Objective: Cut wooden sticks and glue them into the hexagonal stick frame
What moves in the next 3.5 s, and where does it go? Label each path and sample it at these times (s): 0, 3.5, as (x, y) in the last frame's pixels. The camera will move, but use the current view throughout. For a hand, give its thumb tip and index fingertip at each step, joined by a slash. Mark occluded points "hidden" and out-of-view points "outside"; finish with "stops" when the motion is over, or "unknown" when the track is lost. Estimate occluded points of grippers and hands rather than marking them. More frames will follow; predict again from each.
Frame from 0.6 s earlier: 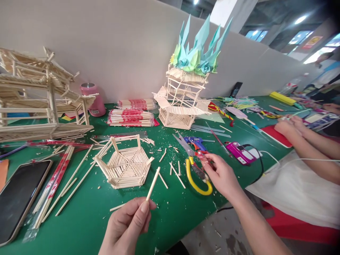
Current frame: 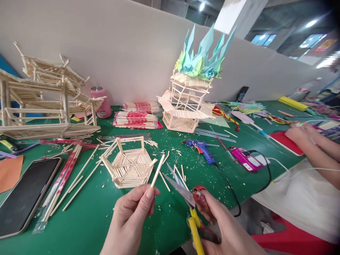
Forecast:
scissors with red and yellow handles: (193, 210) (175, 227)
long wooden stick: (154, 181) (160, 199)
left hand: (154, 188)/(160, 195) (152, 209)/(157, 215)
right hand: (192, 233)/(187, 192) outside/(169, 211)

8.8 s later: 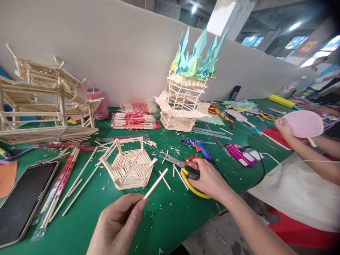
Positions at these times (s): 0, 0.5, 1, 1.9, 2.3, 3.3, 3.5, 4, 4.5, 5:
long wooden stick: (147, 196) (103, 233) (99, 232) (61, 231) (44, 231) (62, 218) stops
short wooden stick piece: hidden hidden hidden hidden (155, 204) hidden hidden hidden (145, 212) (137, 198)
right hand: (189, 174)/(190, 161) (165, 220)/(159, 220) (153, 208)/(158, 220) (158, 239)/outside (157, 203)/(151, 209) (194, 180)/(190, 176) (192, 179)/(189, 180) (191, 179)/(190, 179) (152, 210)/(146, 218) (141, 197)/(142, 206)

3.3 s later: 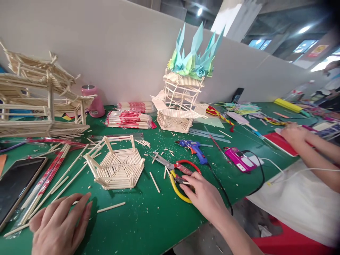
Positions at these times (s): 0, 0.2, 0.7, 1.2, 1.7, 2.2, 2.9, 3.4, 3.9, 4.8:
short wooden stick piece: hidden hidden hidden (122, 216) (115, 200) (113, 190) (115, 179) (117, 177) (115, 178) (106, 177)
left hand: (87, 207)/(90, 197) (86, 205)/(91, 196) (85, 206)/(90, 196) (109, 221)/(116, 208) (103, 198)/(108, 198) (110, 187)/(111, 197) (114, 176)/(115, 192) (115, 174)/(116, 193) (112, 177)/(114, 190) (112, 180)/(116, 192)
right hand: (184, 184)/(181, 179) (183, 182)/(180, 183) (181, 183)/(181, 182) (128, 214)/(122, 223) (119, 199)/(120, 209) (117, 193)/(120, 196) (128, 180)/(127, 173) (129, 179)/(126, 176) (128, 179)/(124, 178) (115, 176)/(110, 175)

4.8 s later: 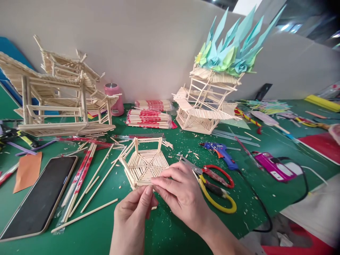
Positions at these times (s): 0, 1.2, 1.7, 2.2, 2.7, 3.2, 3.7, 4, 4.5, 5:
blue hot glue gun: (220, 152) (220, 152) (220, 152) (220, 152) (220, 152) (220, 152) (220, 152) (221, 148) (260, 177) (226, 196)
short wooden stick piece: (146, 184) (147, 183) (146, 183) (148, 193) (147, 209) (146, 207) (155, 223) (160, 223) (170, 225) (163, 222)
left hand: (153, 188)/(156, 200) (139, 182)/(143, 185) (140, 184)/(143, 186) (138, 186)/(143, 185) (137, 210)/(143, 209) (132, 206)/(138, 217) (155, 228)/(151, 238) unknown
right hand: (156, 184)/(150, 182) (156, 183)/(150, 185) (155, 183)/(150, 184) (169, 188)/(169, 170) (164, 208)/(160, 208) (167, 218)/(162, 220) (230, 162)/(233, 154) (224, 151)/(225, 148) (260, 188)/(251, 189) (237, 223)/(236, 231)

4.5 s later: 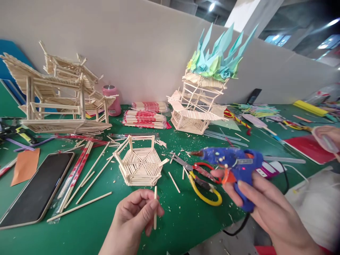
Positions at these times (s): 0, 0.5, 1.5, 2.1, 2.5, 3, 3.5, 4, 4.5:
blue hot glue gun: (234, 166) (205, 183) (209, 184) (207, 190) (206, 190) (205, 189) (204, 188) (201, 189) (200, 182)
short wooden stick piece: (156, 208) (150, 206) (149, 195) (149, 196) (148, 196) (148, 196) (148, 196) (147, 196) (149, 201)
left hand: (160, 196)/(159, 203) (155, 198)/(157, 198) (150, 199)/(154, 198) (146, 201)/(153, 199) (146, 200)/(152, 198) (145, 201)/(152, 201) (146, 202)/(152, 199) (147, 202)/(153, 199) (150, 201)/(156, 203)
right hand: (234, 176)/(228, 178) (214, 205)/(213, 213) (217, 205)/(230, 223) (212, 208)/(201, 195) (212, 210)/(201, 196) (211, 210)/(202, 198) (212, 209)/(205, 204) (211, 209)/(204, 203) (210, 202)/(205, 205)

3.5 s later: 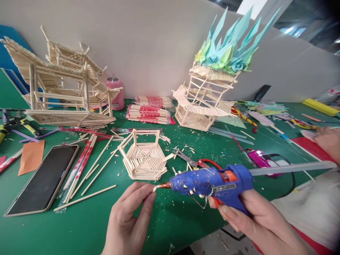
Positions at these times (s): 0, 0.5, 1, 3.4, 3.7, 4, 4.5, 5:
blue hot glue gun: (214, 184) (211, 185) (210, 178) hidden hidden (232, 161) (219, 154) (220, 156)
short wooden stick piece: (154, 190) (154, 190) (155, 195) (133, 180) (135, 181) (142, 191) (147, 191) (151, 178)
left hand: (152, 196)/(159, 193) (153, 196)/(161, 193) (157, 195)/(162, 198) (127, 178)/(131, 173) (129, 179)/(134, 172) (142, 186)/(139, 182) (143, 185)/(147, 188) (150, 174)/(151, 175)

